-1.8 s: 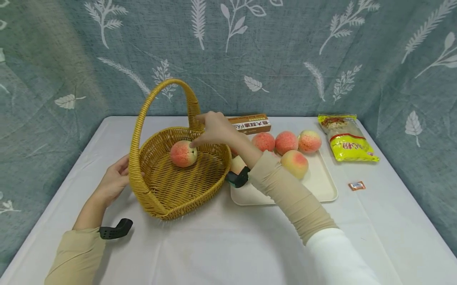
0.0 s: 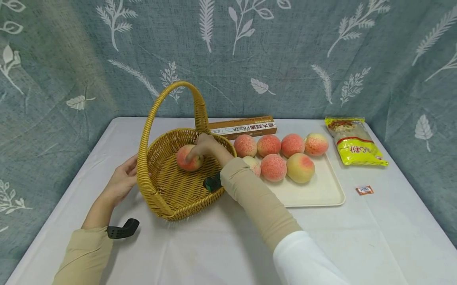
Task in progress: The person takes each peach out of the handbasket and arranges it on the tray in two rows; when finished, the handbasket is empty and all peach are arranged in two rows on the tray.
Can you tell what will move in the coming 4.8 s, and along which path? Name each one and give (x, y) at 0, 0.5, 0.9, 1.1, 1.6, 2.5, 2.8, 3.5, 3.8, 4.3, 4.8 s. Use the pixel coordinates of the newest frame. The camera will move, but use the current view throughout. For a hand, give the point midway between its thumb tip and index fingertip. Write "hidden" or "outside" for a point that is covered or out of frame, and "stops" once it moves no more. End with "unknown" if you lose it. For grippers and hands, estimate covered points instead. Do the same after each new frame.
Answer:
pink peach: (189, 158) (189, 153) (189, 145) (194, 144) (204, 144) (253, 143) (283, 142) (318, 139) (322, 143) (324, 153) (324, 160)
right hand: (186, 154) (182, 152) (183, 141) (188, 140) (200, 141) (248, 140) (277, 139) (311, 135) (316, 139) (317, 148) (317, 156)

